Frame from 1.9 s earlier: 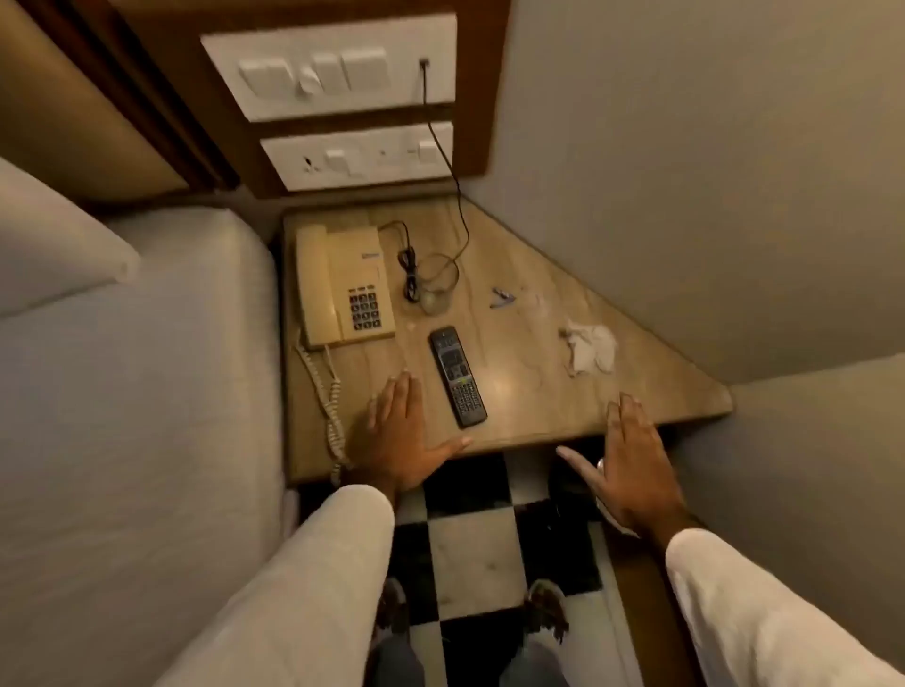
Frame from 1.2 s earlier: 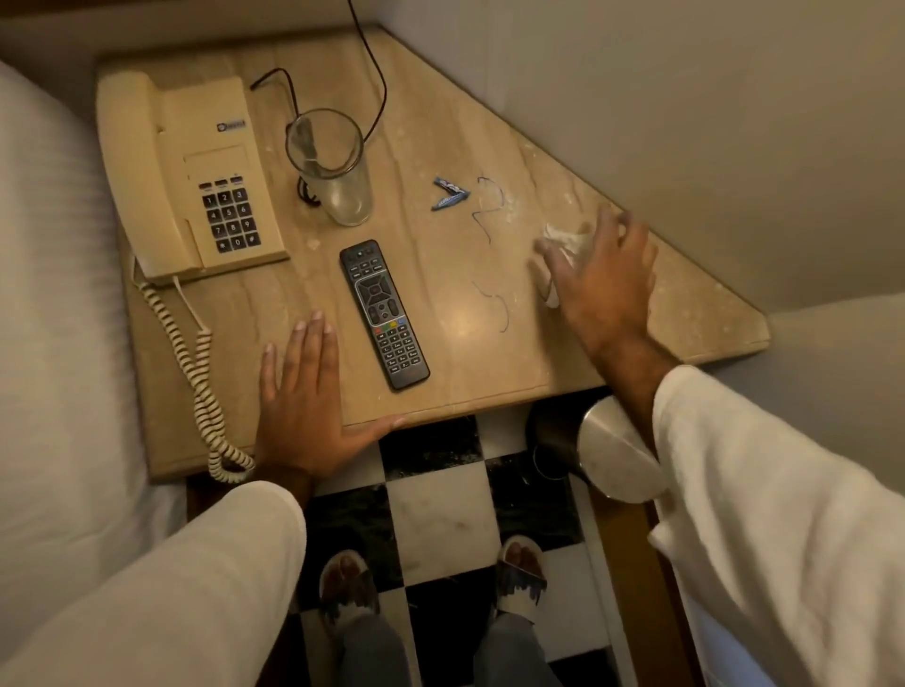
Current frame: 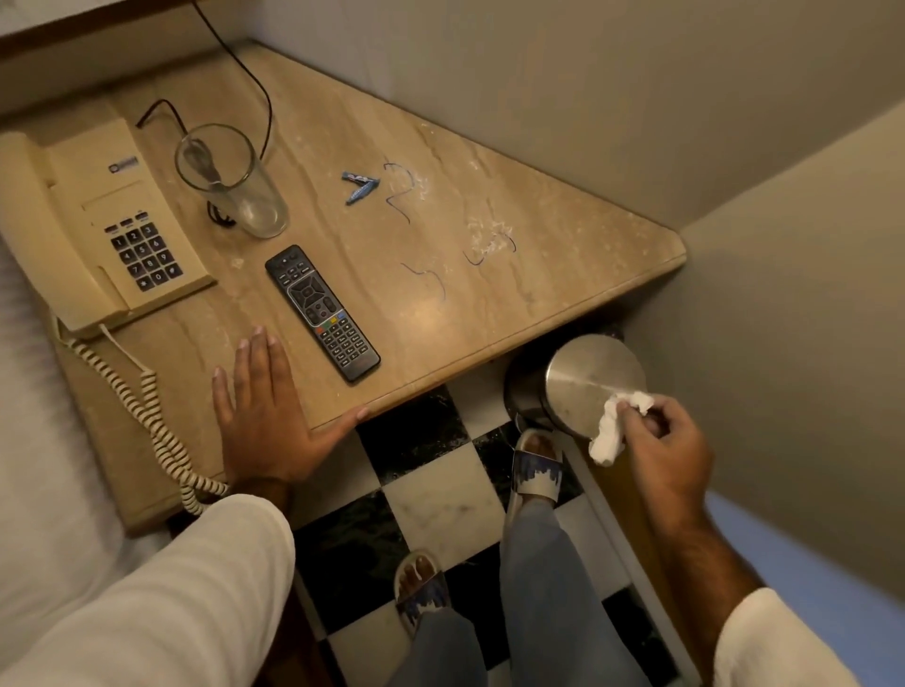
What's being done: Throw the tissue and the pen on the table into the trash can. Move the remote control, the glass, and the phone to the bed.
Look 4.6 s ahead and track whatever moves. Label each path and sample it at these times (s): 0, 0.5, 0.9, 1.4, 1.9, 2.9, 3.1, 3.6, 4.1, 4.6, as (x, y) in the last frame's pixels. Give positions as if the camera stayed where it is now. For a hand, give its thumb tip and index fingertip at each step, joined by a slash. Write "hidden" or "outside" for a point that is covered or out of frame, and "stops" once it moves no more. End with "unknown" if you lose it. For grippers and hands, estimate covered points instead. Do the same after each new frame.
crumpled white tissue: (614, 425) (586, 439) (562, 381) (562, 381) (562, 381) (562, 381) (562, 381) hidden hidden hidden
black remote control: (322, 313) (322, 313) (322, 313) (322, 313) (322, 313) (322, 313) (322, 313) (322, 313) (322, 313) (291, 282)
left hand: (359, 405)/(271, 340) (359, 405)/(272, 342) (360, 405)/(270, 340) (362, 407)/(271, 340) (362, 406)/(273, 340) (361, 406)/(272, 340) (362, 406)/(272, 341) (363, 408)/(270, 338) (333, 373)/(261, 332) (322, 306)/(293, 303)
right hand: (622, 405)/(628, 399) (603, 427)/(606, 427) (610, 398)/(614, 392) (391, 194)/(380, 168) (376, 184)/(376, 181) (584, 404)/(582, 404) (581, 408)/(582, 411) (385, 360)/(404, 272) (345, 390)/(349, 280) (339, 388)/(344, 282)

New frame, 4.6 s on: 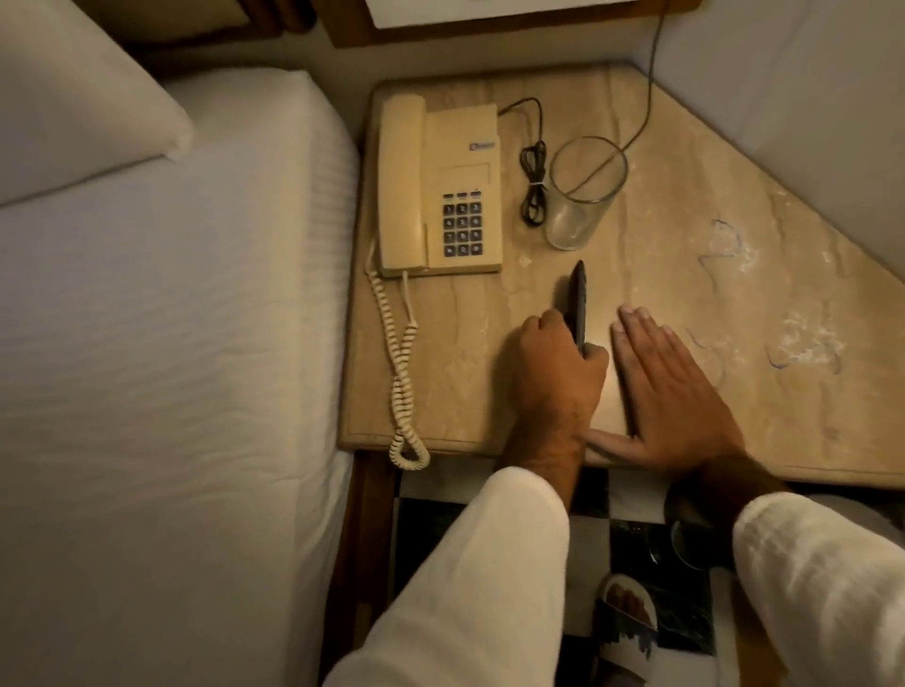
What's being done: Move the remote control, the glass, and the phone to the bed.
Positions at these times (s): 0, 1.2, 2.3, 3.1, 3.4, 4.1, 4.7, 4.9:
black remote control: (577, 305) (206, 218) stops
clear drinking glass: (583, 191) (583, 191) (223, 174) (217, 201) stops
beige corded telephone: (440, 187) (440, 187) (440, 187) (392, 237) (191, 379) (174, 399) stops
left hand: (594, 339)/(562, 323) (627, 231)/(553, 164) (277, 181)/(158, 143) (356, 241)/(338, 240) (119, 415)/(112, 399) (299, 425)/(246, 373) (490, 350)/(445, 294) (489, 350)/(442, 293)
right hand: (575, 426)/(618, 323) (573, 425)/(621, 323) (578, 426)/(625, 323) (444, 291)/(445, 270) (250, 460)/(271, 420) (407, 390)/(453, 339) (512, 466)/(520, 472) (524, 474)/(535, 465)

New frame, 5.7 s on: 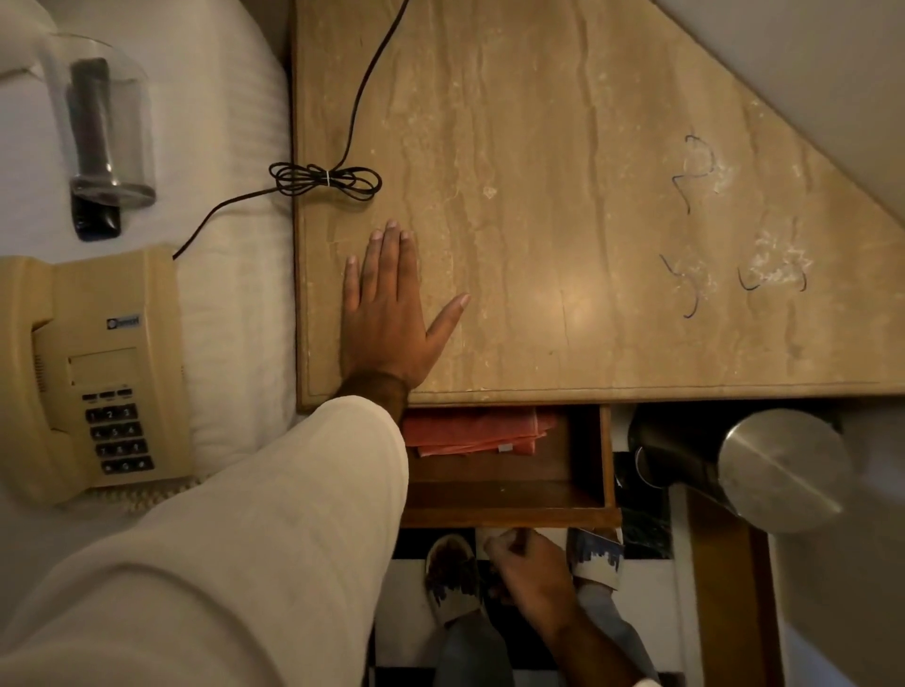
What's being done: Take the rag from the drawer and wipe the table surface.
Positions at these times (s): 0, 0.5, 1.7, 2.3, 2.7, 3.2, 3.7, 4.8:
red cloth rag: (477, 431) (463, 434) (504, 275) (504, 275) (504, 275) (571, 275) (877, 314) (696, 129)
left hand: (458, 295)/(400, 234) (469, 445)/(463, 433) (378, 494)/(399, 500) (358, 389)/(417, 388) (359, 254)/(343, 234) (397, 259)/(349, 226) stops
right hand: (480, 536)/(485, 555) (518, 413)/(524, 414) (665, 480)/(654, 483) (653, 375)/(585, 384) (453, 230)/(549, 213) (538, 254)/(563, 184) (830, 254)/outside (636, 121)/(675, 54)

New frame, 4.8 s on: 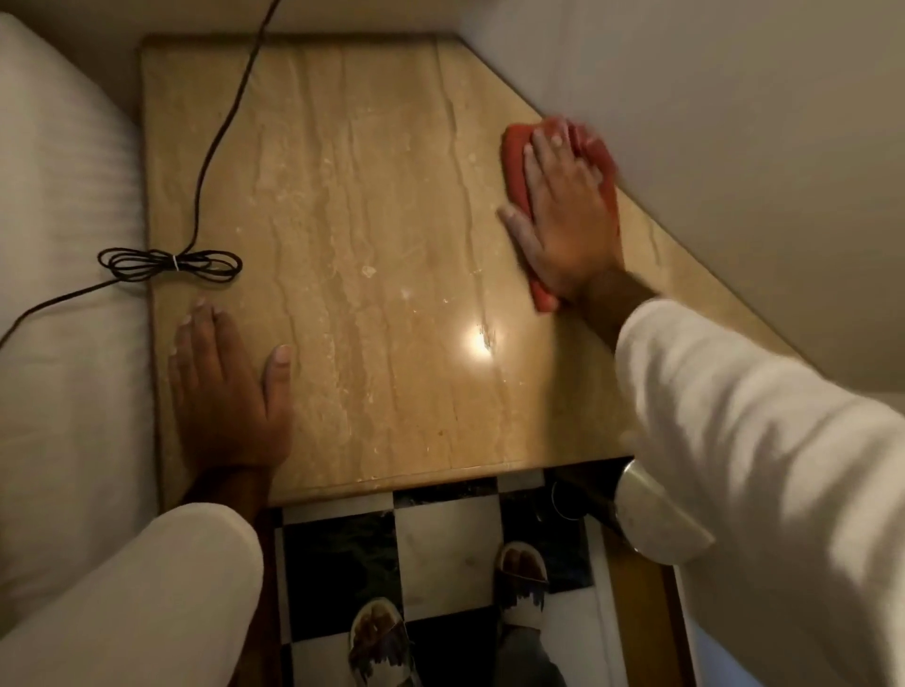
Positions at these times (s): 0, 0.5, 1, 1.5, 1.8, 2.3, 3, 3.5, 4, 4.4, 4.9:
red cloth rag: (559, 210) (485, 203) (426, 294) (568, 364) (562, 204) (635, 330) (679, 387) (770, 416) (395, 282) (230, 173) (278, 210)
left hand: (272, 347)/(211, 314) (272, 348)/(209, 314) (271, 349)/(212, 311) (268, 349)/(209, 313) (268, 349)/(210, 315) (269, 346)/(213, 311) (254, 343)/(211, 306) (265, 349)/(209, 317) (271, 345)/(210, 310) stops
right hand: (502, 206)/(532, 144) (415, 188)/(464, 137) (374, 314)/(377, 244) (525, 382)/(526, 317) (515, 200)/(529, 141) (588, 298)/(649, 266) (646, 339)/(718, 335) (791, 385)/(847, 407) (367, 289)/(364, 224) (237, 222)/(190, 174) (283, 247)/(219, 221)

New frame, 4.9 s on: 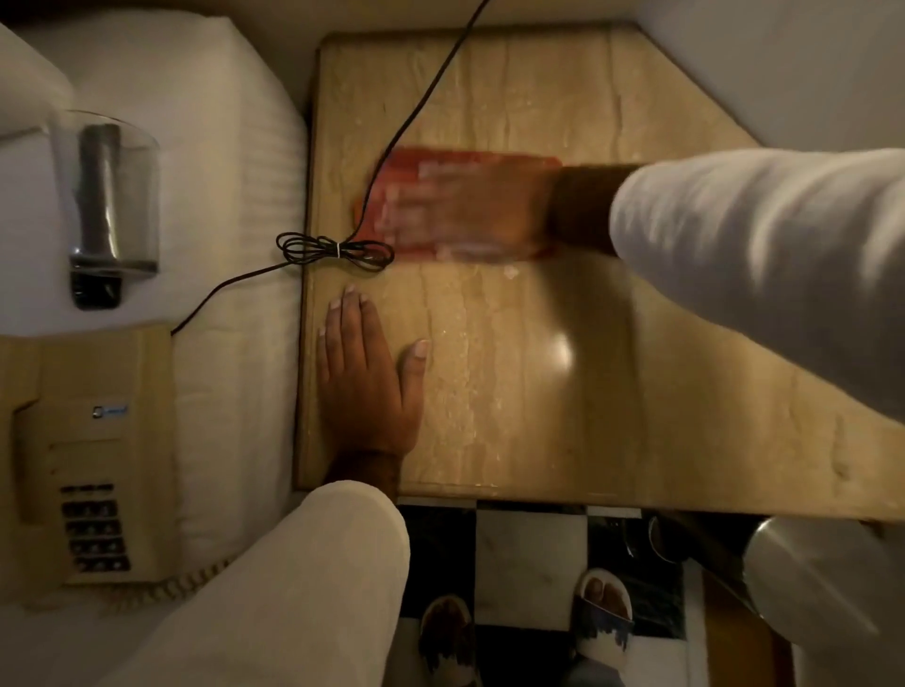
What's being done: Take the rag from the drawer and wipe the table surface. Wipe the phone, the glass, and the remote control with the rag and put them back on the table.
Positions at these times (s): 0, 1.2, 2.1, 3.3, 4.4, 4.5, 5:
beige corded telephone: (81, 456) (81, 456) (370, 309) (429, 199) stops
red cloth rag: (455, 204) hidden outside outside (395, 144) (410, 115) (466, 256)
left hand: (414, 336)/(360, 297) (240, 344)/(218, 300) (306, 330)/(288, 292) (744, 401)/(698, 343) (434, 155)/(404, 81) (429, 107)/(406, 39) (491, 321)/(460, 248)
right hand: (433, 240)/(378, 211) (485, 392)/(495, 335) (461, 343)/(472, 271) (851, 368)/(871, 355) (457, 305)/(508, 219) (456, 303)/(508, 219) (472, 290)/(491, 235)

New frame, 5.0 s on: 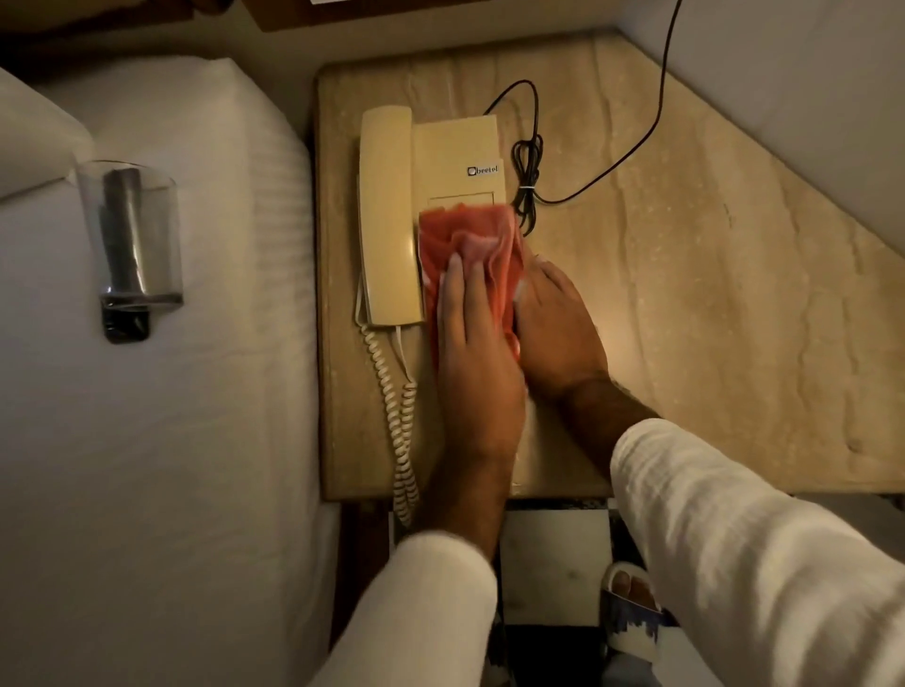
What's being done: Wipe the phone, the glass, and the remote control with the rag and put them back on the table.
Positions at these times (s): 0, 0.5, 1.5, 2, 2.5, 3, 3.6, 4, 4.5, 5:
clear drinking glass: (134, 235) (134, 235) (134, 235) (134, 235) (134, 235) (134, 235) (131, 207) (337, 227) (665, 324) (649, 331)
red cloth rag: (472, 269) (469, 144) (413, 162) (418, 222) (455, 197) (482, 389) (487, 429) (487, 429) (487, 429) (630, 347)
left hand: (499, 327)/(465, 260) (496, 170)/(476, 97) (429, 115)/(408, 70) (448, 244)/(424, 184) (487, 183)/(476, 115) (500, 404)/(478, 347) (178, 233)/(51, 205) (381, 265)/(279, 209) (558, 406)/(477, 332) (617, 314)/(575, 260)
right hand: (479, 298)/(493, 245) (469, 303)/(504, 234) (465, 310)/(511, 226) (466, 309)/(507, 228) (476, 301)/(502, 235) (505, 311)/(524, 241) (577, 356)/(625, 290) (614, 327)/(619, 299) (667, 272)/(638, 280) (642, 316)/(580, 321)

